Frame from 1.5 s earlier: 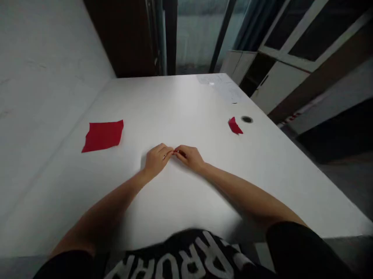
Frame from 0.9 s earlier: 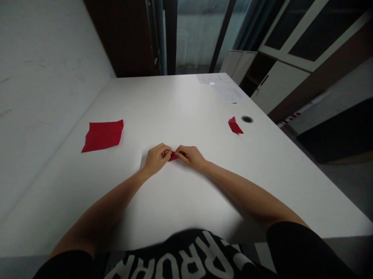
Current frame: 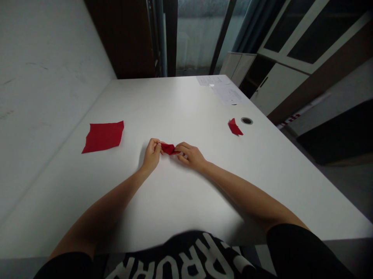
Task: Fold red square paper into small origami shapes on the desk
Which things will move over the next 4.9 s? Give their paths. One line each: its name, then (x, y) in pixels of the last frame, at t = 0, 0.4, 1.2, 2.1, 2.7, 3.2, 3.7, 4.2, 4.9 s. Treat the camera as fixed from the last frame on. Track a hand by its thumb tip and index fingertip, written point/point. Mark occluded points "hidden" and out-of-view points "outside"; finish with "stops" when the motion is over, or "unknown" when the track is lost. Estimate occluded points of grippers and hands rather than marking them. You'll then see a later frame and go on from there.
left hand: (161, 142)/(160, 144) (163, 147)/(165, 142) (163, 148)/(164, 148) (166, 149)/(164, 149) (168, 149)/(167, 141) (168, 149)/(168, 142) (167, 148)/(166, 146) (166, 147)/(164, 148) (170, 153)/(169, 152)
right hand: (179, 155)/(174, 153) (178, 154)/(175, 154) (179, 153)/(177, 154) (180, 148)/(183, 150) (180, 147)/(184, 149) (181, 144)/(183, 147) (178, 148)/(177, 148) (176, 152)/(177, 157) (174, 157)/(178, 162)

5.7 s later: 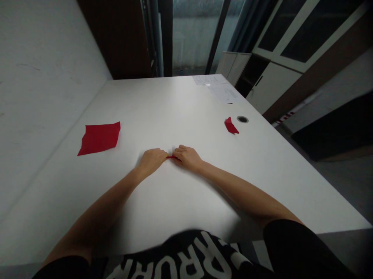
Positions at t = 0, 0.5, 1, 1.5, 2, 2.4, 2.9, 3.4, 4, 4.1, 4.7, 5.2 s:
red origami paper boat: (170, 157) (169, 153) (168, 149) (169, 147) (168, 149) (167, 148) (168, 145) (168, 145) (230, 125) (231, 125) (231, 122) (226, 126)
red square paper sheet: (100, 138) (100, 138) (100, 138) (100, 138) (100, 138) (100, 138) (100, 138) (100, 138) (100, 138) (100, 138) (123, 135) (167, 143)
left hand: (169, 158)/(168, 159) (162, 154)/(162, 156) (160, 148)/(160, 153) (161, 145)/(161, 150) (166, 150)/(165, 157) (165, 148)/(161, 157) (160, 145)/(159, 149) (160, 145)/(159, 147) (128, 137)/(128, 135) (123, 141)/(119, 136) (127, 147)/(129, 143) (152, 157)/(160, 154)
right hand: (172, 159)/(175, 160) (175, 154)/(178, 156) (176, 152)/(180, 155) (175, 152)/(178, 156) (173, 155)/(176, 158) (175, 153)/(178, 157) (177, 150)/(181, 154) (179, 149)/(178, 150) (231, 130)/(231, 131) (233, 131)/(234, 132) (234, 129)/(235, 128) (193, 141)/(186, 139)

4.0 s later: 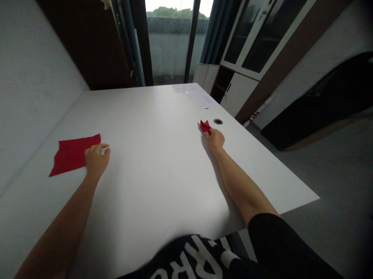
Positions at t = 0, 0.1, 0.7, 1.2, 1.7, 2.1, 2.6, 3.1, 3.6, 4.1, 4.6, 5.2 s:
red square paper sheet: (75, 154) (75, 154) (101, 148) (148, 151) (146, 151) (146, 154) (147, 154) (146, 153) (146, 154) (150, 155) stops
left hand: (109, 150)/(109, 147) (103, 155)/(98, 149) (108, 160)/(110, 155) (136, 167)/(144, 163) (131, 161)/(138, 155) (134, 159)/(134, 163) (135, 160)/(133, 158) (144, 165)/(149, 159) (141, 166)/(146, 158) (146, 165)/(149, 159) (148, 169)/(149, 162) (141, 165)/(144, 160)
right hand: (207, 133)/(208, 134) (210, 134)/(211, 135) (210, 132)/(210, 130) (175, 147)/(168, 145) (168, 159)/(160, 150) (163, 152)/(161, 153) (165, 150)/(168, 148) (165, 160)/(156, 155) (165, 155)/(157, 154) (156, 169)/(152, 162) (158, 166)/(151, 161) (157, 161)/(155, 161)

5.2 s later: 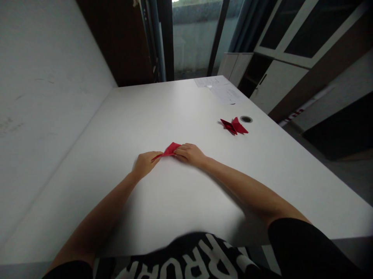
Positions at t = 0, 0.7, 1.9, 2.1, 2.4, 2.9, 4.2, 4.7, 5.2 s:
red square paper sheet: (170, 150) (165, 162) (163, 158) (167, 153) (168, 153) (169, 152) (164, 140) (170, 145) (171, 148)
left hand: (160, 158)/(163, 154) (154, 148)/(155, 150) (157, 153)/(159, 145) (166, 162)/(165, 163) (165, 160)/(162, 164) (162, 157)/(167, 152) (163, 146)/(161, 142) (171, 152)/(168, 146) (171, 155)/(170, 148)
right hand: (176, 156)/(173, 156) (173, 163)/(166, 160) (172, 165)/(167, 165) (172, 163)/(166, 159) (173, 160)/(169, 156) (175, 156)/(174, 155) (172, 142)/(176, 140) (170, 147)/(169, 148) (169, 148)/(169, 147)

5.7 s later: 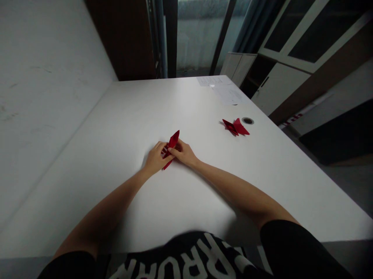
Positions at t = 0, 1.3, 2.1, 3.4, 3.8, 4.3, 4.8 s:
left hand: (174, 154)/(172, 147) (168, 152)/(173, 148) (168, 157)/(174, 145) (166, 147)/(163, 136) (165, 151)/(168, 140) (162, 154)/(167, 144) (164, 159)/(167, 146)
right hand: (169, 149)/(169, 146) (170, 148)/(169, 146) (174, 146)/(173, 143) (175, 146)/(174, 143) (179, 147)/(171, 141) (178, 148)/(173, 146) (174, 156)/(171, 153)

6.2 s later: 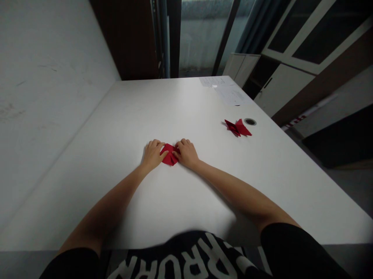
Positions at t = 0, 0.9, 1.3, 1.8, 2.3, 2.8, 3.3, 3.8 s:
red square paper sheet: (169, 154) (171, 153) (172, 141) (169, 150) stops
left hand: (167, 152)/(166, 145) (163, 148)/(160, 148) (164, 143)/(160, 141) (163, 149)/(166, 146) (166, 156)/(167, 153) (168, 150)/(165, 155) (167, 150)/(167, 148) (171, 156)/(173, 145)
right hand: (174, 152)/(176, 148) (177, 142)/(178, 142) (180, 137)/(179, 138) (172, 149)/(171, 149) (177, 154)/(174, 152) (177, 148)/(176, 151) (176, 147)/(177, 148) (180, 145)/(181, 143)

